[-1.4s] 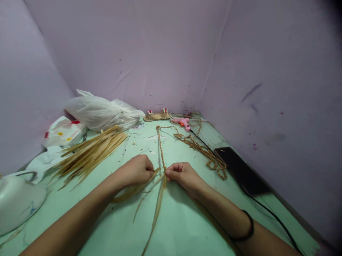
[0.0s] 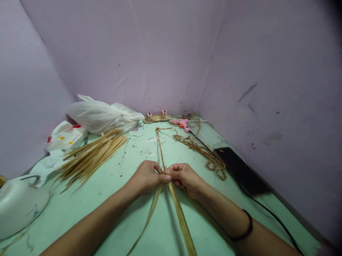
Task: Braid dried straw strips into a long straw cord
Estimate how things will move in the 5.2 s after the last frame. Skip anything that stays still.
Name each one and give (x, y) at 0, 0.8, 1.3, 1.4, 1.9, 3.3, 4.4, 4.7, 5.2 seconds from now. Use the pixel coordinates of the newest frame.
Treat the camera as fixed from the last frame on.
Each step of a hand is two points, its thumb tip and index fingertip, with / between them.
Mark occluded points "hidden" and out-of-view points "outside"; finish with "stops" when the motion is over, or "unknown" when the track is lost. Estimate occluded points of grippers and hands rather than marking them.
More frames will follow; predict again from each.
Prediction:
left hand: (170, 178)/(162, 178) (167, 182)/(163, 182) (165, 176)/(160, 178) (165, 176)/(162, 179) (164, 177)/(164, 171) (157, 179)/(155, 181) (162, 183)/(161, 185) (162, 182)/(161, 184) (163, 181)/(161, 182)
right hand: (166, 174)/(167, 175) (162, 173)/(166, 177) (164, 174)/(168, 178) (165, 174)/(167, 177) (165, 175)/(168, 177) (164, 175)/(166, 175) (168, 183)/(169, 187) (168, 189)/(167, 197) (167, 173)/(170, 180)

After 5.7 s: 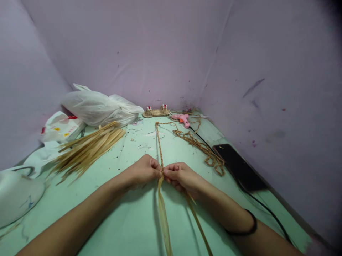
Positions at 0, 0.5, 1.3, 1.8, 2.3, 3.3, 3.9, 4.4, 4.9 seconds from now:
left hand: (160, 177)/(161, 180) (159, 177)/(156, 183) (165, 183)/(163, 187) (158, 161)/(153, 171) (158, 178)/(156, 179) (160, 171)/(165, 173) (163, 169)/(166, 176) (167, 172)/(165, 179) (164, 175)/(161, 179)

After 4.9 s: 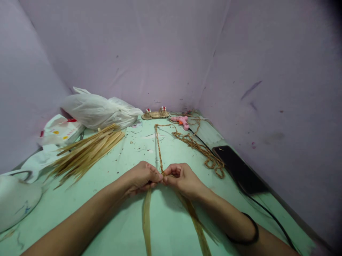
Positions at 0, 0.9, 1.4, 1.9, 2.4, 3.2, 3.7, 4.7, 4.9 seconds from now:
right hand: (161, 181)/(163, 180) (164, 191)/(163, 199) (179, 169)/(181, 173) (169, 173)/(168, 177) (170, 179)/(168, 183) (170, 176)/(169, 182) (170, 178)/(169, 183) (163, 178)/(168, 174) (163, 179)/(170, 175)

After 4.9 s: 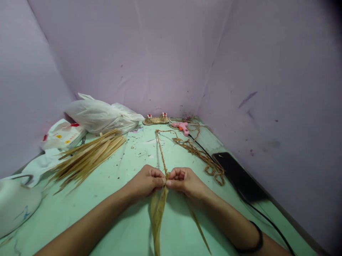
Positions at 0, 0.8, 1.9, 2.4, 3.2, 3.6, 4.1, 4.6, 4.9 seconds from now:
left hand: (165, 185)/(162, 188) (168, 183)/(164, 186) (169, 209)/(172, 208) (172, 184)/(169, 189) (165, 189)/(166, 194) (168, 189)/(165, 191) (167, 191)/(163, 195) (166, 195)/(163, 201) (165, 201)/(162, 213)
right hand: (165, 185)/(171, 181) (167, 180)/(171, 184) (165, 184)/(169, 183) (166, 183)/(169, 181) (171, 190)/(173, 195) (168, 185)/(173, 194) (165, 190)/(169, 192) (169, 188)/(170, 188) (168, 189)/(170, 189)

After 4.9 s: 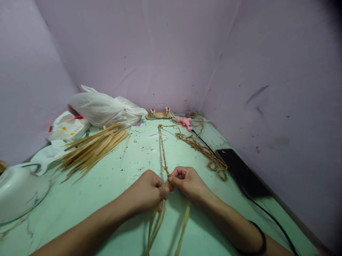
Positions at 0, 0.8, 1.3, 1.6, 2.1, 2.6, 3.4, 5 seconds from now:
left hand: (168, 192)/(164, 203) (171, 180)/(168, 187) (164, 185)/(164, 189) (168, 183)/(165, 187) (164, 186)/(164, 189) (162, 186)/(159, 193) (166, 180)/(167, 187) (161, 182)/(160, 188)
right hand: (170, 182)/(172, 182) (166, 182)/(169, 180) (170, 188)/(172, 193) (167, 194)/(168, 203) (164, 184)/(168, 186) (166, 185)/(166, 186) (162, 183)/(165, 181) (174, 155)/(178, 157)

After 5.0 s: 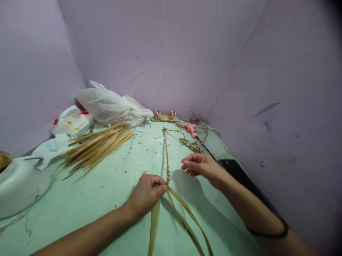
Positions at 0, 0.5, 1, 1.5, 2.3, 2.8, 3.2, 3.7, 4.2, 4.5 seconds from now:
braided straw cord: (168, 168) (178, 145) (183, 145) (184, 144) (188, 145) (181, 144) (169, 136) (154, 125) (157, 120) (164, 128)
left hand: (166, 188)/(165, 194) (166, 163)/(162, 171) (165, 169)/(162, 171) (165, 171)/(162, 172) (163, 171)/(159, 171) (167, 170)/(164, 176) unknown
right hand: (181, 162)/(184, 164) (171, 123)/(172, 125) (164, 129)/(163, 128) (163, 128)/(163, 129) (168, 126)/(169, 124) (185, 116)/(186, 114) unknown

